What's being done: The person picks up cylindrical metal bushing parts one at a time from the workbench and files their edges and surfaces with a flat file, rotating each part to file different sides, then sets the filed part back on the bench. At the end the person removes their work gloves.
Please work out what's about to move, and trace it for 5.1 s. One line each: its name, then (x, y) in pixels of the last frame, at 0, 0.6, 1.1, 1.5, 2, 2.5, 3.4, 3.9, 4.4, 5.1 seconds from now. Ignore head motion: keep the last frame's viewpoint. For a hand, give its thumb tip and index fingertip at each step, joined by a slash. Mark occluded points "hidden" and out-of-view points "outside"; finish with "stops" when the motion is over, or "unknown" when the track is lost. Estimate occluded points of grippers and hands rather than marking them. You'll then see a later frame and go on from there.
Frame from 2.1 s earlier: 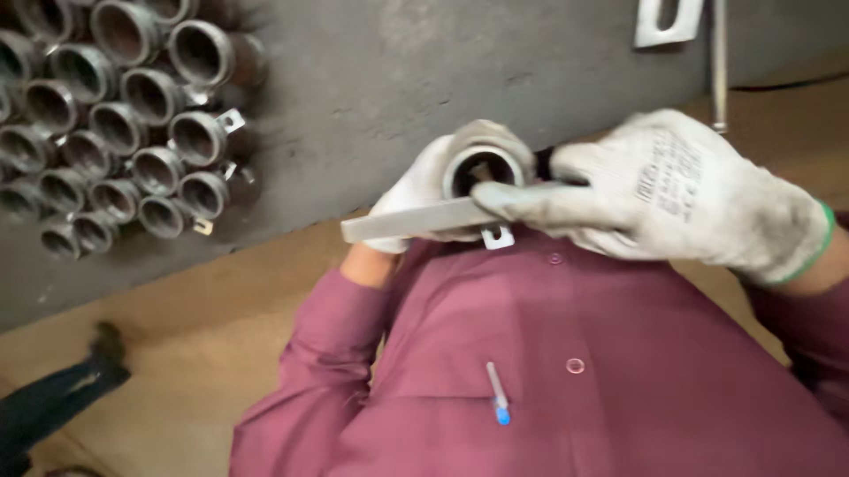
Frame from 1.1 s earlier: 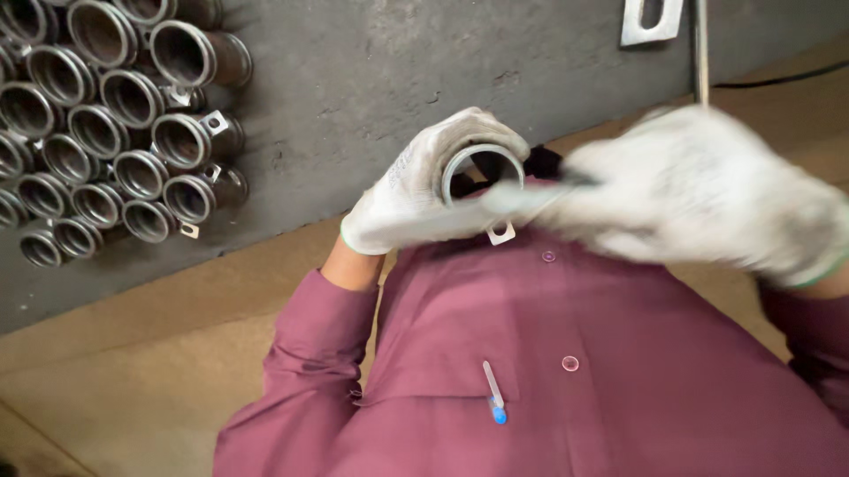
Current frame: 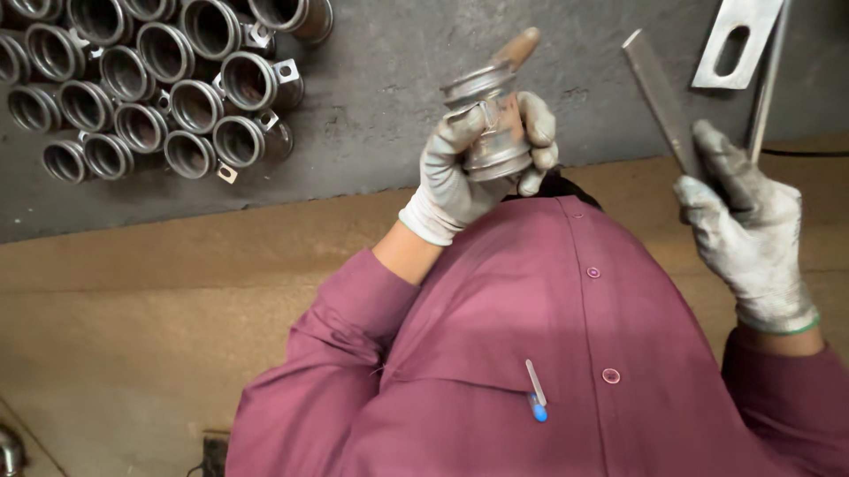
flat metal file: (667, 113) (617, 184) (659, 90) (610, 145) (736, 29) (634, 18) (639, 0) outside outside (615, 48)
metal bushing with tab: (488, 126) (517, 125) (495, 125) (520, 147) (490, 136) (438, 90) (337, 70) stops
metal bushing with tab: hidden hidden hidden hidden hidden hidden hidden hidden outside (557, 42)
left hand: (469, 114)/(528, 41) (465, 82)/(521, 34) (438, 85)/(522, 50) (484, 82)/(570, 79) (470, 175)/(499, 62) (390, 73)/(449, 58) (376, 72)/(357, 90) outside outside (531, 59)/(562, 9)
right hand: (691, 187)/(707, 142) (659, 244)/(669, 195) (709, 152)/(684, 105) (676, 169)/(652, 121) (742, 105)/(740, 79) (649, 68)/(660, 45) (659, 65)/(669, 43) (698, 60)/(689, 48) (723, 57)/(694, 55) (621, 99)/(633, 47)

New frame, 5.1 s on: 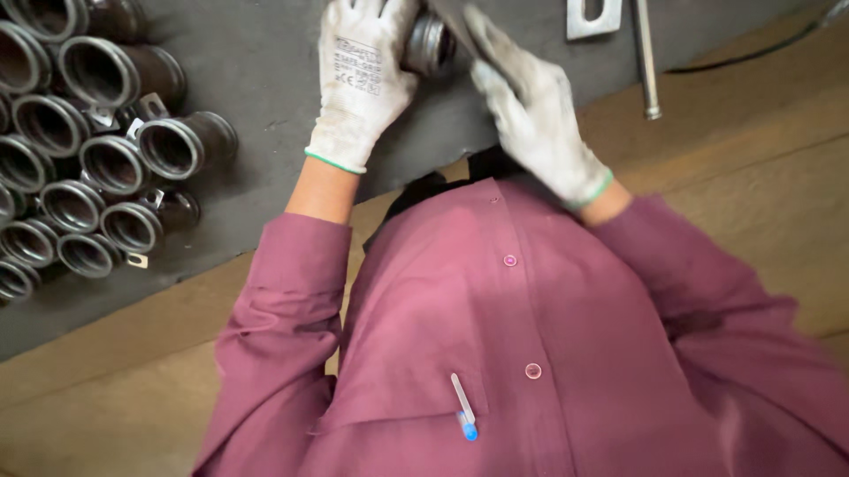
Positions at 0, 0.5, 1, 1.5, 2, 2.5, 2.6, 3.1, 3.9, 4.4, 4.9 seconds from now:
flat metal file: (467, 37) (446, 35) (438, 49) (432, 26) (434, 28) (436, 31) (446, 29) (473, 23) (507, 17) (506, 24) (499, 26)
metal bushing with tab: (422, 42) (410, 51) (410, 46) (406, 48) (407, 34) (412, 26) (407, 31) (414, 29) (386, 112) (386, 105) (371, 156)
left hand: (404, 66)/(412, 9) (395, 67)/(401, 3) (393, 72)/(388, 19) (391, 65)/(388, 37) (400, 60)/(381, 34) (397, 58)/(375, 38) (397, 61)/(381, 41) (392, 55)/outside (339, 103)/(369, 30) (323, 87)/(400, 63) (309, 118)/(392, 50)
right hand: (492, 85)/(485, 30) (470, 83)/(469, 30) (486, 109)/(482, 67) (473, 80)/(461, 38) (481, 65)/(470, 37) (469, 72)/(464, 25) (466, 61)/(460, 17) (475, 46)/(463, 12) (524, 81)/(531, 38) (522, 82)/(532, 38) (521, 89)/(530, 44)

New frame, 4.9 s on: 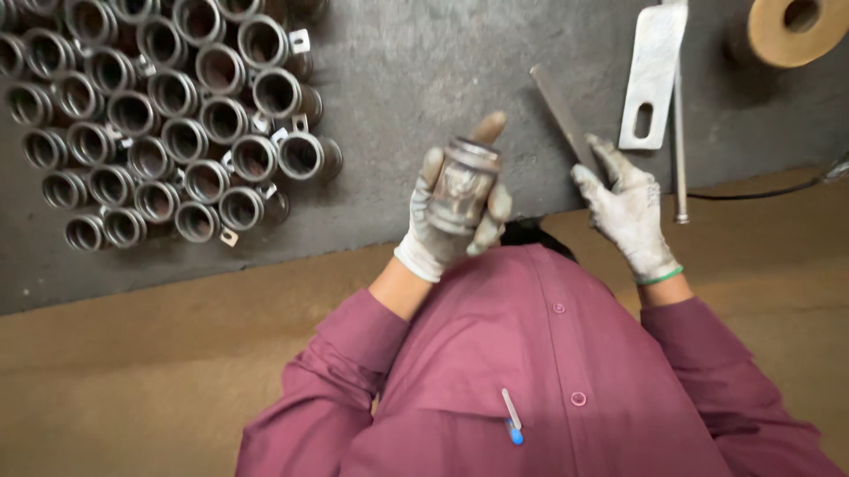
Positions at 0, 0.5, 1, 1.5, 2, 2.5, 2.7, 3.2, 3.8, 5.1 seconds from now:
flat metal file: (568, 125) (567, 122) (567, 123) (556, 154) (497, 143) (535, 157) (545, 187) (522, 174) (563, 219) (546, 207)
metal bushing with tab: (463, 186) (466, 167) (467, 169) (471, 173) (473, 190) (474, 182) (481, 182) (481, 179) (481, 177) (469, 183)
left hand: (429, 147)/(500, 116) (417, 144)/(504, 118) (430, 148)/(492, 121) (436, 152)/(491, 178) (441, 161)/(484, 177) (487, 199)/(453, 165) (492, 200)/(462, 160) (496, 195)/(467, 155) (494, 197)/(463, 159) (465, 199)/(455, 181)
right hand: (578, 172)/(589, 143) (577, 172)/(588, 142) (577, 170)/(589, 140) (598, 201)/(598, 159) (493, 191)/(486, 176) (541, 188)/(535, 171) (579, 237)/(577, 199) (553, 216)/(550, 174) (598, 250)/(597, 217) (581, 255)/(583, 211)

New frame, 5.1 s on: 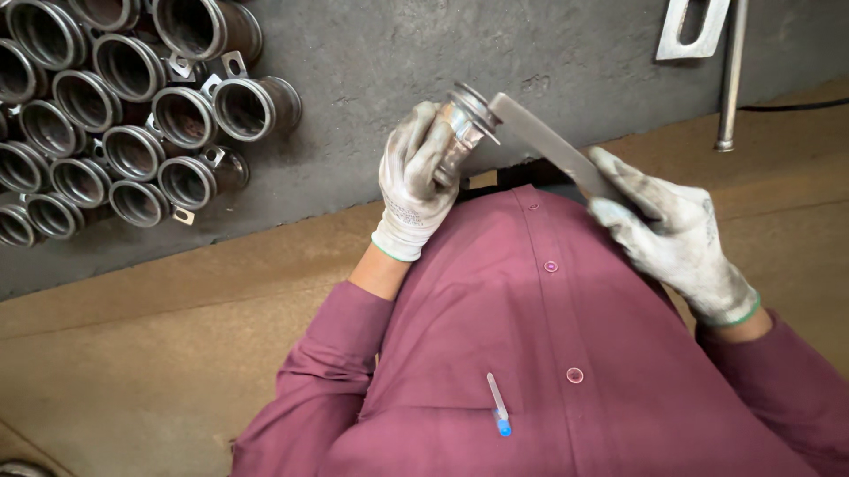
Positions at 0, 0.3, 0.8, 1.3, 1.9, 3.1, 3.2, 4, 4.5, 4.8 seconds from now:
flat metal file: (554, 148) (552, 143) (624, 89) (594, 15) (590, 11) (607, 17) (632, 44) (551, 128) (528, 100) (516, 76)
metal bushing with tab: (459, 130) (478, 139) (447, 104) (462, 178) (376, 18) outside outside hidden hidden hidden
metal bushing with tab: hidden hidden hidden hidden hidden outside outside (494, 62) stops
left hand: (456, 143)/(441, 126) (473, 161)/(455, 113) (410, 109)/(441, 84) (445, 217)/(495, 133) (414, 37)/outside outside outside (480, 83)/(470, 60) (484, 91)/(469, 64) (475, 95)/(469, 65)
right hand: (597, 205)/(602, 151) (594, 201)/(595, 146) (635, 160)/(650, 111) (605, 86)/(620, 44) (604, 79)/(615, 39) (625, 86)/(614, 49) (633, 79)/(621, 43) (570, 183)/(579, 137) (565, 157)/(554, 114) (556, 129)/(543, 84)

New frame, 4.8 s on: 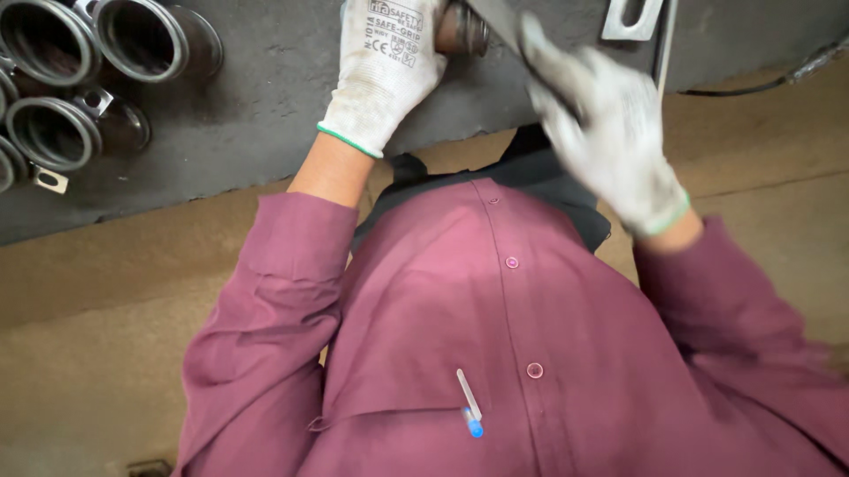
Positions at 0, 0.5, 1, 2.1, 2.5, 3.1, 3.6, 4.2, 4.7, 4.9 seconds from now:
flat metal file: (501, 24) (490, 32) (566, 66) (503, 82) (486, 101) (547, 122) (433, 125) (444, 122) (513, 111) (553, 79)
metal bushing with tab: (459, 28) (446, 25) (425, 63) (421, 99) (426, 124) (416, 112) (447, 107) (439, 102) (437, 102) (416, 110)
left hand: (438, 57)/(433, 22) (423, 48)/outside (449, 82)/(461, 35) (373, 37)/(458, 129) (370, 67)/(470, 105) (377, 71)/(493, 90) (391, 57)/(473, 75) (396, 89)/(438, 68) (382, 57)/(465, 81) (359, 61)/(479, 72)
right hand: (539, 89)/(531, 34) (538, 111)/(536, 62) (576, 129)/(591, 86) (541, 139)/(552, 80) (569, 105)/(522, 85) (584, 166)/(598, 118) (550, 183)/(507, 130) (552, 164)/(517, 121) (563, 143)/(555, 105) (584, 130)/(581, 91)

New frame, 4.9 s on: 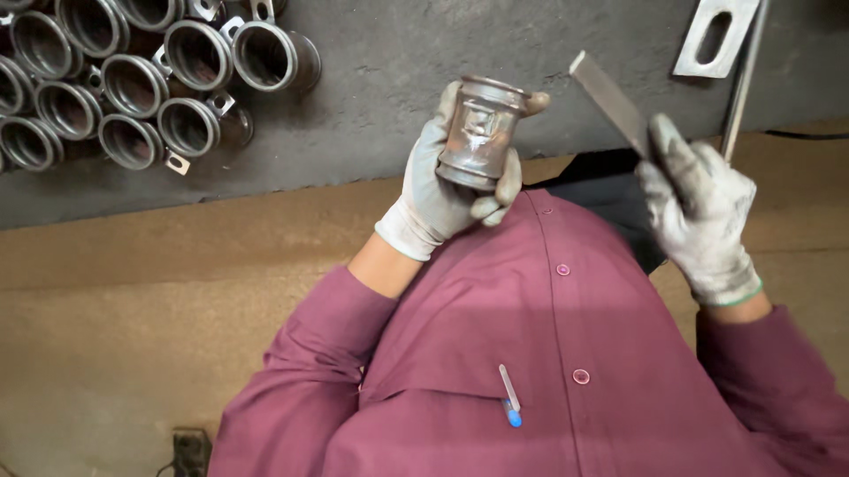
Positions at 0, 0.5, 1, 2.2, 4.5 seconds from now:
flat metal file: (618, 113) (566, 141) (627, 136) (633, 116) (673, 39)
metal bushing with tab: (480, 133) (479, 138) (466, 118) (478, 155) outside
left hand: (436, 86)/(545, 102) (427, 98)/(535, 98) (408, 83)/(516, 79) (429, 98)/(526, 116) outside
right hand: (647, 164)/(646, 126) (617, 191)/(616, 138) (636, 193)/(650, 146) (640, 167)/(667, 125) (662, 88)/(671, 59)

